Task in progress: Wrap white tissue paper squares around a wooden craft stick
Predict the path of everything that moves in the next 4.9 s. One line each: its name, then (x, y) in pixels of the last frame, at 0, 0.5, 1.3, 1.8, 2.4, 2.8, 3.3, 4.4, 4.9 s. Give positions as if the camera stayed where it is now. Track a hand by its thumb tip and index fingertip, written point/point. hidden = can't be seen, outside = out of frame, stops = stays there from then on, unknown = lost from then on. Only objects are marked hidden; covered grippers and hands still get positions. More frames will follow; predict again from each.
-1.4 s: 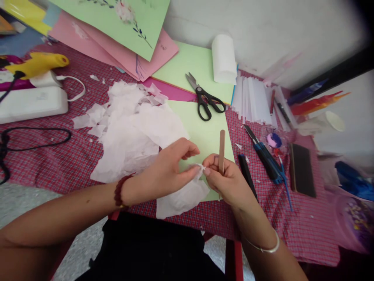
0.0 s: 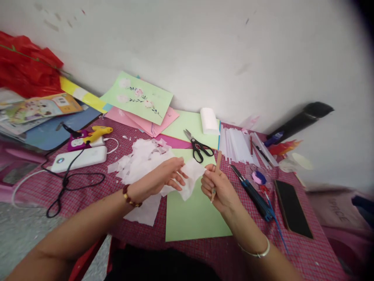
white tissue paper square: (190, 176) (199, 182) (200, 202) (202, 210) (202, 212) (199, 213) (200, 209) (189, 208) (197, 213)
wooden craft stick: (216, 173) (226, 182) (215, 184) (213, 184) (213, 183) (211, 184) (214, 184) (213, 183) (210, 177)
left hand: (186, 159)/(186, 169) (202, 176)/(195, 185) (203, 194)/(196, 189) (197, 197)/(190, 201) (199, 188)/(197, 188) (196, 187)/(193, 187) (197, 184)/(193, 187) (199, 186)/(192, 197) (194, 200)/(196, 199)
right hand: (204, 171)/(208, 172) (212, 183)/(215, 185) (201, 197)/(212, 201) (203, 196)/(209, 197) (204, 192)/(210, 198) (205, 197)/(209, 200) (206, 192)/(207, 191) (200, 190)/(207, 199) (202, 183)/(204, 189)

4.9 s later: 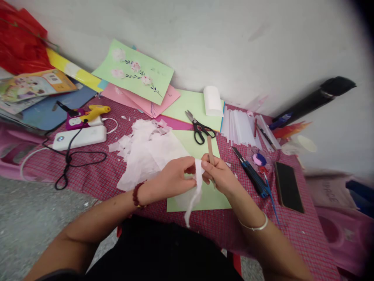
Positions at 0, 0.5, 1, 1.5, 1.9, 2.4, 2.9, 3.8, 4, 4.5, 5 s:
white tissue paper square: (196, 187) (198, 189) (200, 186) (200, 188) (201, 184) (205, 185) (202, 187) (201, 183) stops
wooden craft stick: (211, 155) (211, 164) (212, 159) (211, 161) (212, 162) (218, 157) hidden hidden hidden hidden hidden
left hand: (193, 176)/(195, 175) (192, 168)/(194, 169) (193, 166)/(195, 167) (195, 168)/(197, 169) (195, 168)/(197, 163) (201, 166)/(193, 167) (193, 167)/(193, 171) (190, 165)/(190, 168) (189, 166)/(189, 168) (196, 163)/(195, 166) (195, 163)/(194, 173)
right hand: (203, 160)/(205, 167) (204, 175)/(206, 179) (203, 173)/(206, 175) (202, 167)/(207, 174) (204, 167)/(206, 172) (205, 167)/(204, 168) (204, 171)/(205, 172) (205, 168)/(209, 169) (206, 168)/(210, 168) (206, 168)/(208, 169) (204, 165)/(207, 172)

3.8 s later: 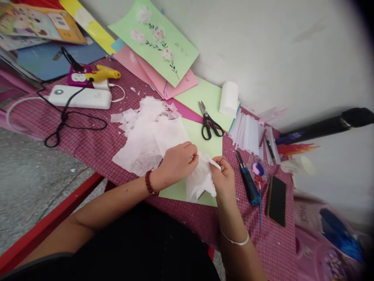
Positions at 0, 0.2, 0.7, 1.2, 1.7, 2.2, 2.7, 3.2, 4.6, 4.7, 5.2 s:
white tissue paper square: (201, 176) (200, 176) (202, 178) (201, 177) (206, 174) (198, 172) (195, 179) (195, 178) (209, 167) (211, 165) (213, 160)
left hand: (195, 156)/(193, 158) (193, 156)/(192, 159) (201, 156)/(199, 158) (201, 155)/(197, 165) (200, 162)/(198, 150) (193, 153)/(189, 160) (201, 162)/(196, 167) (204, 163)/(200, 153) (211, 159)/(200, 164) (206, 166)/(196, 167) (210, 164)/(201, 166)
right hand: (209, 163)/(212, 165) (210, 163)/(212, 164) (209, 163)/(211, 165) (208, 160)/(208, 168) (217, 162)/(211, 165) (222, 158)/(214, 162) (203, 164)/(207, 169) (204, 166)/(209, 175) (226, 165)/(223, 173) (226, 165)/(222, 174) (225, 168)/(219, 174)

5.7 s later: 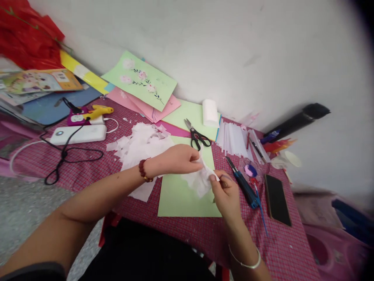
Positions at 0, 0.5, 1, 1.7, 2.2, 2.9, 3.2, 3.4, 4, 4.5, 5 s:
white tissue paper square: (200, 178) (190, 198) (192, 189) (195, 187) (199, 183) (193, 186) (196, 202) (200, 195) (199, 184) (200, 179) (207, 165)
wooden craft stick: hidden hidden hidden hidden (220, 171) hidden hidden hidden hidden (219, 197) hidden
left hand: (200, 165)/(190, 165) (196, 179)/(187, 179) (204, 171)/(191, 171) (201, 177)/(195, 171) (199, 166)/(189, 176) (200, 165)/(193, 176) (206, 186)/(192, 186) (197, 189)/(183, 190) (184, 186)/(179, 188) (187, 187)/(184, 174) (200, 175)/(195, 176)
right hand: (211, 175)/(208, 182) (204, 185)/(209, 190) (202, 186)/(206, 193) (203, 178)/(210, 189) (205, 177)/(206, 183) (207, 184)/(211, 194) (208, 193)/(211, 196) (210, 187)/(216, 195) (212, 179)/(217, 187) (213, 172)/(217, 178) (207, 178)/(207, 179)

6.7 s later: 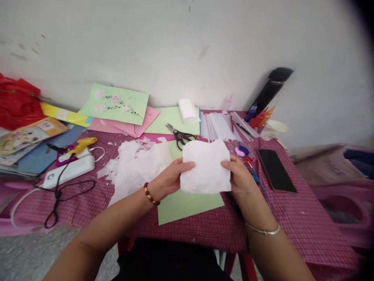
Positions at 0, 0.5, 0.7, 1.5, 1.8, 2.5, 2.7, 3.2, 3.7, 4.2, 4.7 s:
white tissue paper square: (205, 166) (180, 169) (182, 166) (178, 177) (155, 235) hidden hidden outside outside outside outside
wooden craft stick: hidden (215, 193) (214, 191) (199, 208) (191, 262) hidden hidden hidden hidden outside hidden
left hand: (194, 162)/(199, 162) (171, 164)/(172, 160) (178, 175)/(174, 157) (179, 188)/(181, 190) (149, 239)/(152, 238) unknown

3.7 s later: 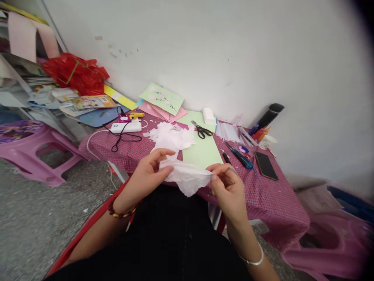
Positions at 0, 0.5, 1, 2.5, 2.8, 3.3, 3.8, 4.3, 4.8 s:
white tissue paper square: (187, 176) (178, 176) (181, 184) (186, 197) (186, 196) (187, 197) (189, 181) (189, 175) (195, 177)
wooden craft stick: hidden (216, 172) hidden (220, 170) (218, 170) (197, 173) (205, 168) (216, 167) (216, 169)
left hand: (175, 168)/(177, 158) (163, 156)/(165, 167) (176, 165)/(180, 177) (181, 181)/(185, 182) (182, 178)/(187, 182) (183, 180)/(185, 185) (187, 167)/(186, 177) (183, 160)/(180, 168) (184, 159)/(182, 166)
right hand: (212, 173)/(213, 177) (216, 172)/(216, 173) (188, 177)/(188, 184) (219, 169)/(211, 170) (216, 168)/(208, 173) (185, 179)/(189, 183) (195, 170)/(197, 176) (206, 169)/(208, 174) (201, 176)/(205, 178)

